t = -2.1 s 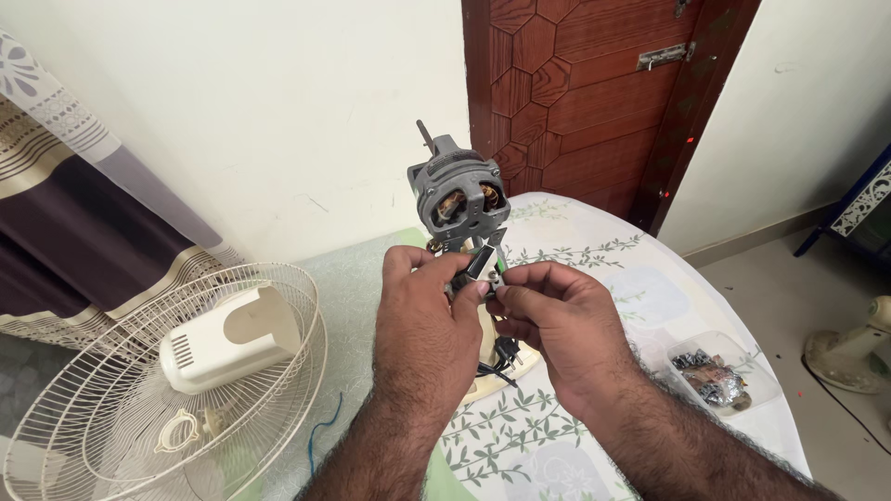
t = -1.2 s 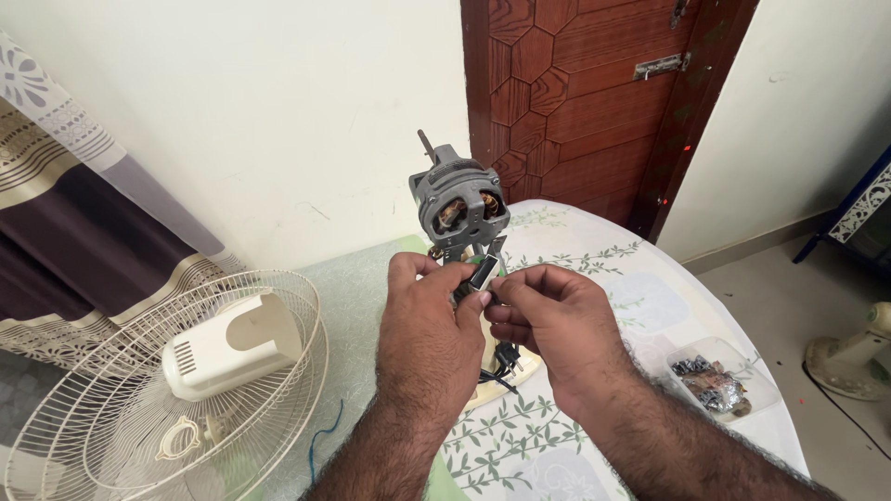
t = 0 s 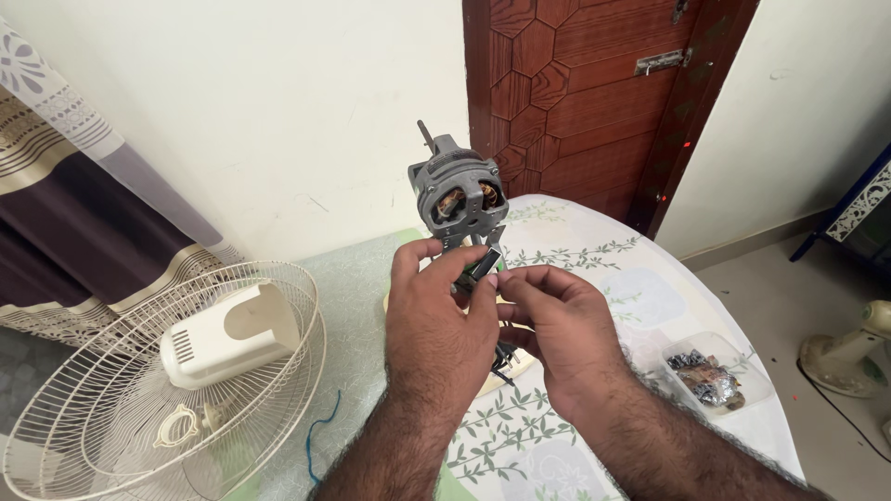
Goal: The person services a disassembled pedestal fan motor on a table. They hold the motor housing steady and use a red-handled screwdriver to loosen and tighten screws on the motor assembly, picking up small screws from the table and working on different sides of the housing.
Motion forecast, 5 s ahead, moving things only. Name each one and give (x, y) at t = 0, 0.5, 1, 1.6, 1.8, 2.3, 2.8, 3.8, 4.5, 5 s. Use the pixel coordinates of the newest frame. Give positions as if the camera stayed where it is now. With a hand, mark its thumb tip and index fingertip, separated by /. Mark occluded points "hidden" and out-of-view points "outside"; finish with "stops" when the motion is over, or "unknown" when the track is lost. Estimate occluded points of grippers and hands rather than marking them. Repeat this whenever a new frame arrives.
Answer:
red-handled screwdriver: hidden hidden hidden hidden hidden (392, 490) (410, 443) (459, 417) (575, 227) (547, 198)
left hand: (490, 282)/(477, 251) (485, 294)/(476, 256) (485, 292)/(474, 259) (467, 307)/(418, 244) (458, 330)/(410, 285) (471, 444)/(456, 426) (436, 486)/(415, 457) (446, 405)/(456, 404) (456, 293)/(424, 255) (504, 288)/(497, 249)
right hand: (510, 281)/(499, 283) (510, 276)/(504, 276) (515, 283)/(502, 286) (537, 307)/(530, 303) (548, 342)/(541, 341) (552, 437)/(553, 429) (531, 487)/(530, 475) (464, 444)/(453, 412) (611, 163)/(604, 157) (581, 131)/(591, 117)

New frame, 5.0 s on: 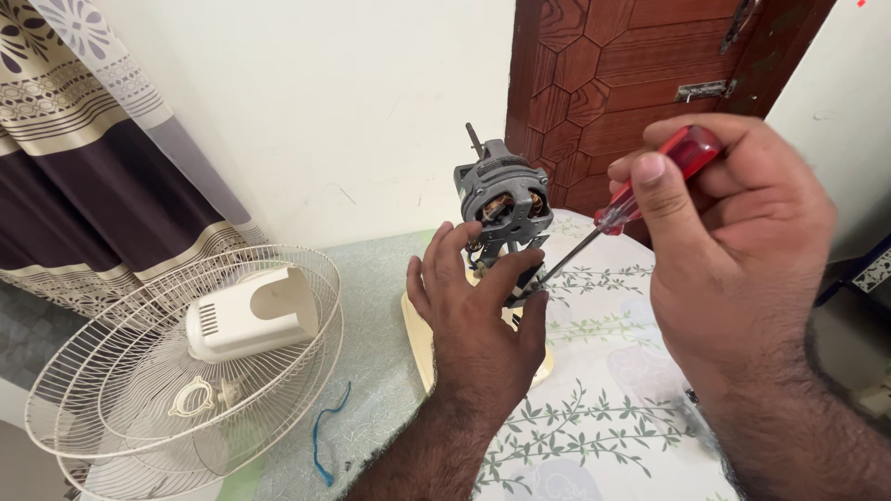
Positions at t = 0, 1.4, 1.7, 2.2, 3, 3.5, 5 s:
red-handled screwdriver: (620, 212) (582, 207) (581, 207) (601, 211) (595, 214) stops
right hand: (650, 149)/(659, 136) (598, 156)/(654, 126) (605, 161)/(648, 139) (629, 157)/(673, 136) (637, 170)/(678, 150) (608, 157)/(681, 130) (599, 179)/(660, 147)

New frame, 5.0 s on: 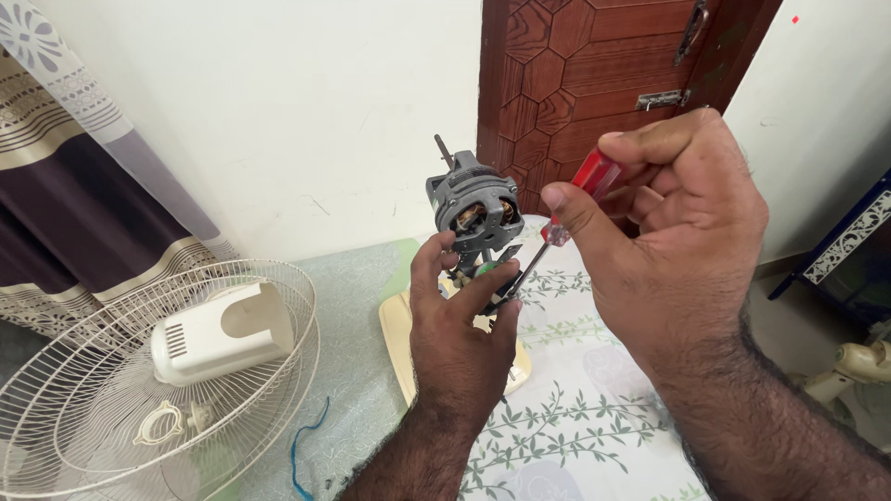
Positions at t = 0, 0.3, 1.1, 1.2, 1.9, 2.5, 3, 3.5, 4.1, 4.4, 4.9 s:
red-handled screwdriver: (560, 227) (567, 227) (594, 263) (586, 290) (527, 431) (526, 447) (524, 446) (519, 445) (523, 451) (506, 437) (433, 396)
small dark screw: hidden hidden hidden hidden hidden hidden outside outside (365, 463) (374, 440) (371, 330)
left hand: (517, 312)/(514, 266) (517, 312)/(514, 268) (495, 328)/(485, 242) (487, 337)/(466, 243) (418, 473)/(404, 429) outside outside outside/(351, 500) (360, 463)/(355, 456) (370, 442)/(365, 436) (359, 338)/(348, 332)
right hand: (565, 189)/(619, 158) (566, 177)/(629, 149) (611, 224)/(640, 194) (597, 251)/(622, 225) (564, 412)/(572, 412) (559, 427)/(572, 424) (559, 445)/(573, 425) (524, 441)/(520, 416) (539, 454)/(533, 442) (512, 455)/(512, 444) (433, 415)/(437, 404)

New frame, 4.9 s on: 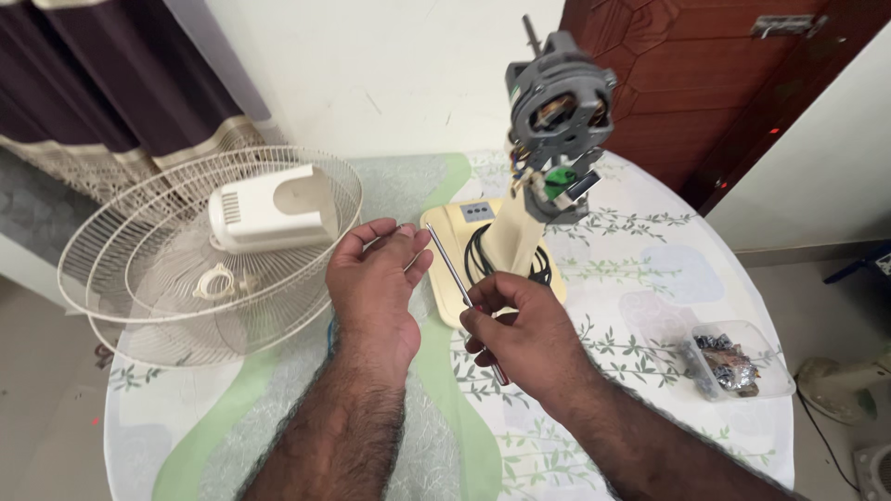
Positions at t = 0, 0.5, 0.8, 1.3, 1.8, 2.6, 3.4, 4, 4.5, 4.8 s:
red-handled screwdriver: (468, 303) (498, 280) (507, 276) (506, 288) (509, 292) (538, 368) (601, 363) (627, 339) (631, 314) (630, 284)
small dark screw: (418, 230) (451, 173) (457, 172) (449, 182) (445, 184) (504, 237) (567, 254) (599, 223) (605, 190) (596, 161)
left hand: (405, 234)/(394, 228) (447, 185)/(442, 170) (448, 185)/(450, 172) (440, 196)/(441, 183) (440, 198)/(441, 186) (496, 243)/(488, 231) (518, 213)/(523, 212) (523, 204)/(530, 207) (518, 206)/(524, 202) (519, 207)/(528, 198)
right hand: (468, 319)/(472, 311) (501, 295)/(498, 293) (513, 289)/(513, 298) (514, 298)/(506, 297) (515, 291)/(502, 292) (507, 291)/(506, 238) (576, 293)/(560, 263) (608, 264)/(596, 235) (612, 238)/(600, 203) (608, 206)/(589, 171)

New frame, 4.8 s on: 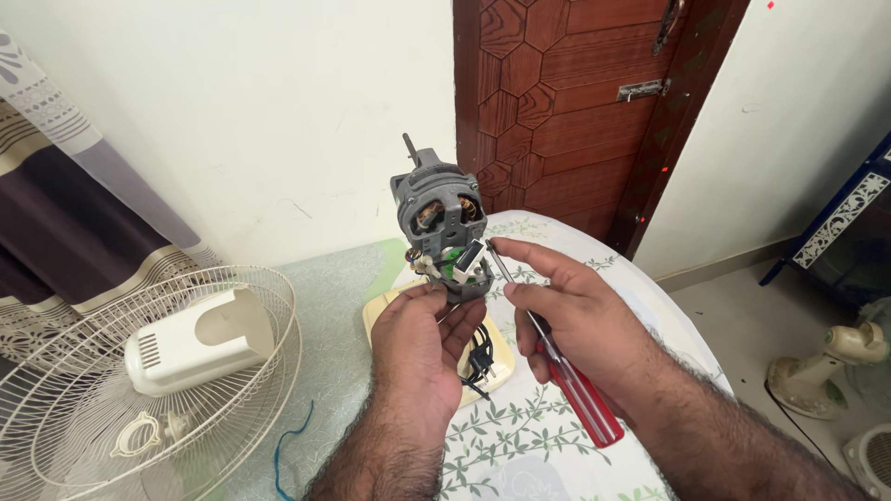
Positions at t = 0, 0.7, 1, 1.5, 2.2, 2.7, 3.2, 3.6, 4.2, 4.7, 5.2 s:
red-handled screwdriver: (551, 348) (541, 328) (539, 330) (535, 324) (532, 332) (532, 333) (537, 328) (535, 325) (531, 329) (535, 328) (536, 320)
right hand: (507, 283)/(490, 251) (495, 269)/(477, 245) (495, 267)/(479, 248) (493, 277)/(512, 295) (511, 276)/(500, 295) (504, 278)/(506, 297) (498, 283)/(511, 295) (514, 270)/(504, 293) (513, 280)/(507, 303) (507, 281)/(500, 299) (517, 274)/(499, 298)

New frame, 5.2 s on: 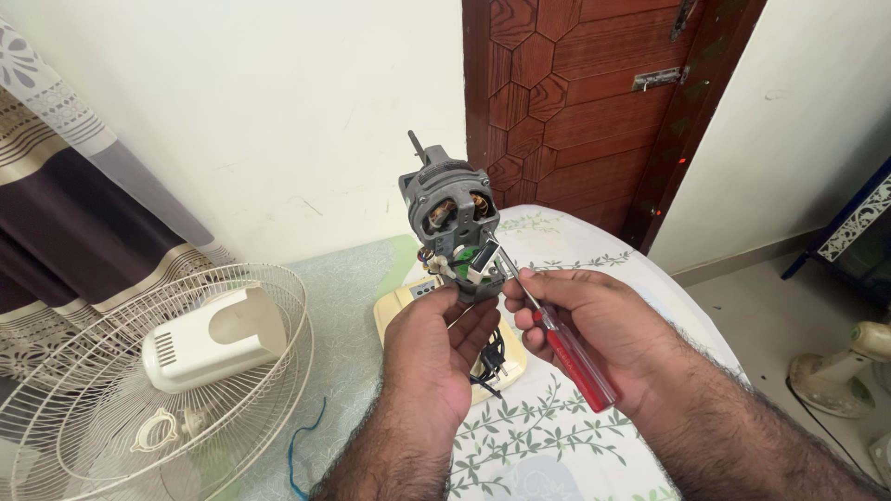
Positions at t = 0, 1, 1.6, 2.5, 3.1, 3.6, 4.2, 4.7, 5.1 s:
left hand: (449, 289)/(466, 286) (555, 332)/(572, 339) (559, 327)/(552, 344) (539, 300)/(554, 324) (525, 302)/(562, 307) (547, 296)/(551, 327) (530, 297)/(568, 306) (557, 281)/(538, 325) (549, 282)/(560, 320)
right hand: (529, 273)/(511, 297) (534, 270)/(528, 295) (557, 377)/(576, 363) (603, 338)/(572, 353) (608, 341)/(582, 355) (564, 341)/(567, 349) (603, 344)/(569, 361) (597, 329)/(578, 345) (607, 336)/(568, 363)

